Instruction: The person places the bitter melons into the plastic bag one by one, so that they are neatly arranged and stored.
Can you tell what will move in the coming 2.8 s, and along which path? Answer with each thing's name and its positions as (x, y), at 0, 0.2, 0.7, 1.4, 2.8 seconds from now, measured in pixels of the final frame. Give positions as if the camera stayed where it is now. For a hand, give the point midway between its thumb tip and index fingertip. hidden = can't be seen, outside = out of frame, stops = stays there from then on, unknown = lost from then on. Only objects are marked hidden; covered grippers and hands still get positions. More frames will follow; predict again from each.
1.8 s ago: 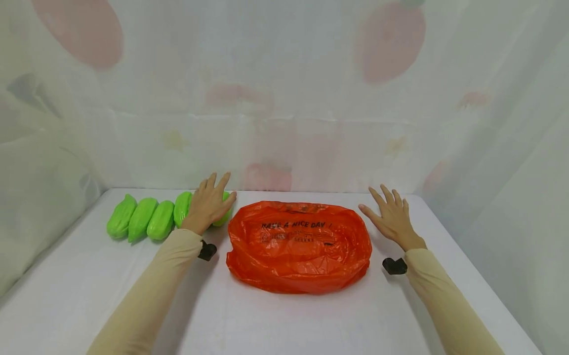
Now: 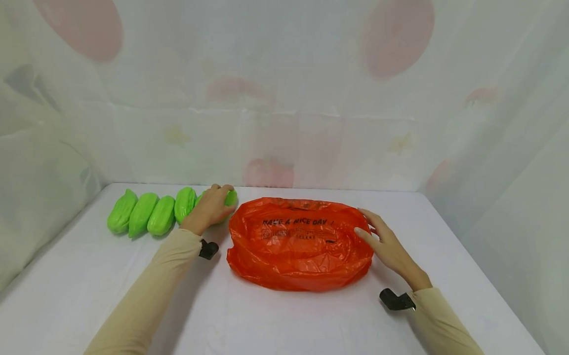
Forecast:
green bitter melon: (225, 205) (227, 205) (228, 206) (229, 201) (245, 192)
left hand: (226, 198) (229, 199) (230, 199) (229, 192) (246, 182)

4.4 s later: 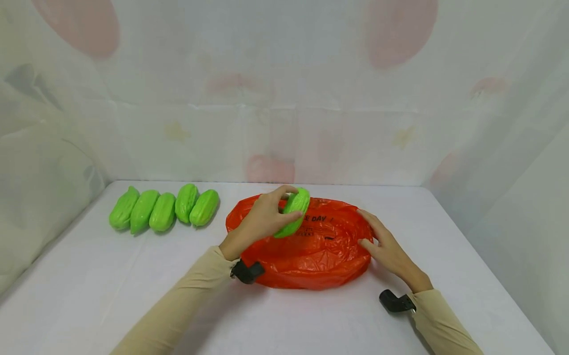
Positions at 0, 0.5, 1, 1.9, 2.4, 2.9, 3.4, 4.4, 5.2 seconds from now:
green bitter melon: (293, 213) (305, 221) (316, 230) (329, 238) (332, 242) (340, 240) (339, 239) (334, 240) (334, 240)
left hand: (294, 204) (308, 213) (319, 220) (327, 231) (329, 240) (333, 240) (329, 237) (319, 235) (305, 230)

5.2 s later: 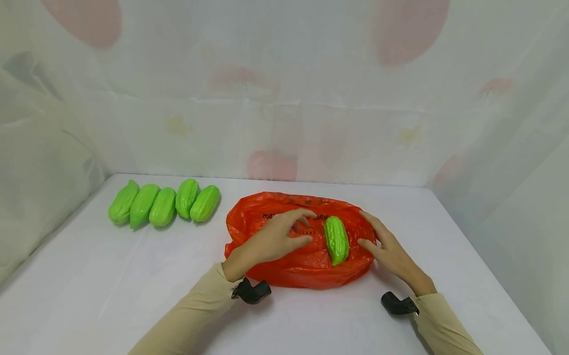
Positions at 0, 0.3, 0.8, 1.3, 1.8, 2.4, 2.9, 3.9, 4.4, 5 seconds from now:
left hand: (308, 229) (303, 224) (287, 209) (268, 193) (248, 183) (232, 181) (219, 183) (208, 191) (207, 196) (210, 199)

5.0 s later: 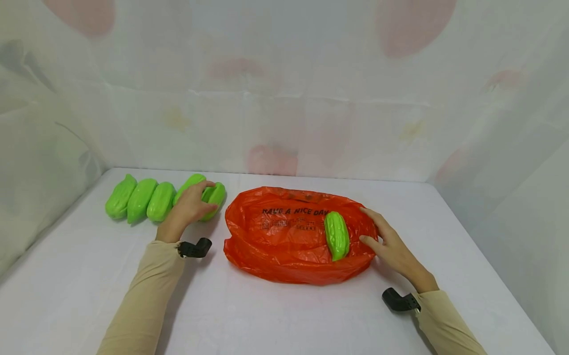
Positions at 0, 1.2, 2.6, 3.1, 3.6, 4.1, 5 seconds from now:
green bitter melon: (212, 200) (215, 197) (225, 185) (231, 180) (242, 179) (259, 187) (283, 206)
left hand: (208, 195) (212, 189) (221, 179) (227, 174) (240, 174) (257, 183) (282, 203)

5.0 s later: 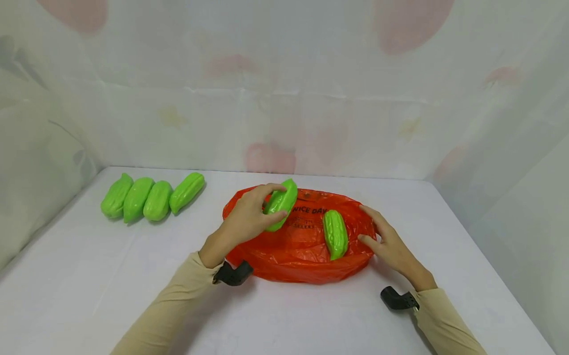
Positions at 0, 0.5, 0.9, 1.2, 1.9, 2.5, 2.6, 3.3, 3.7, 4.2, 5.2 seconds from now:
green bitter melon: (281, 205) (290, 214) (292, 221) (296, 223) (308, 229) (312, 231) (312, 232) (316, 235) stops
left hand: (280, 202) (290, 213) (294, 217) (297, 220) (309, 224) (311, 227) (310, 228) (313, 233) (314, 236) (312, 233) (304, 218)

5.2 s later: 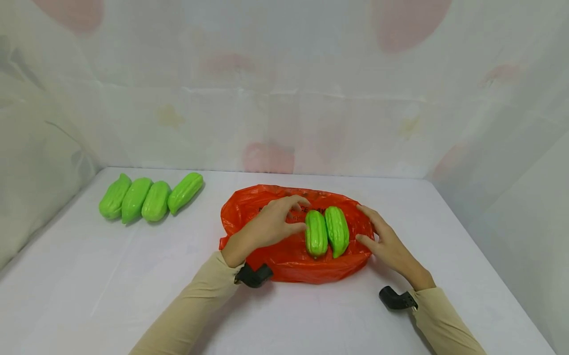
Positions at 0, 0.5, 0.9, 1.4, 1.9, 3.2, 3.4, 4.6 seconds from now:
left hand: (302, 217) (293, 206) (280, 194) (265, 183) (250, 175) (213, 172) (208, 172) (187, 179)

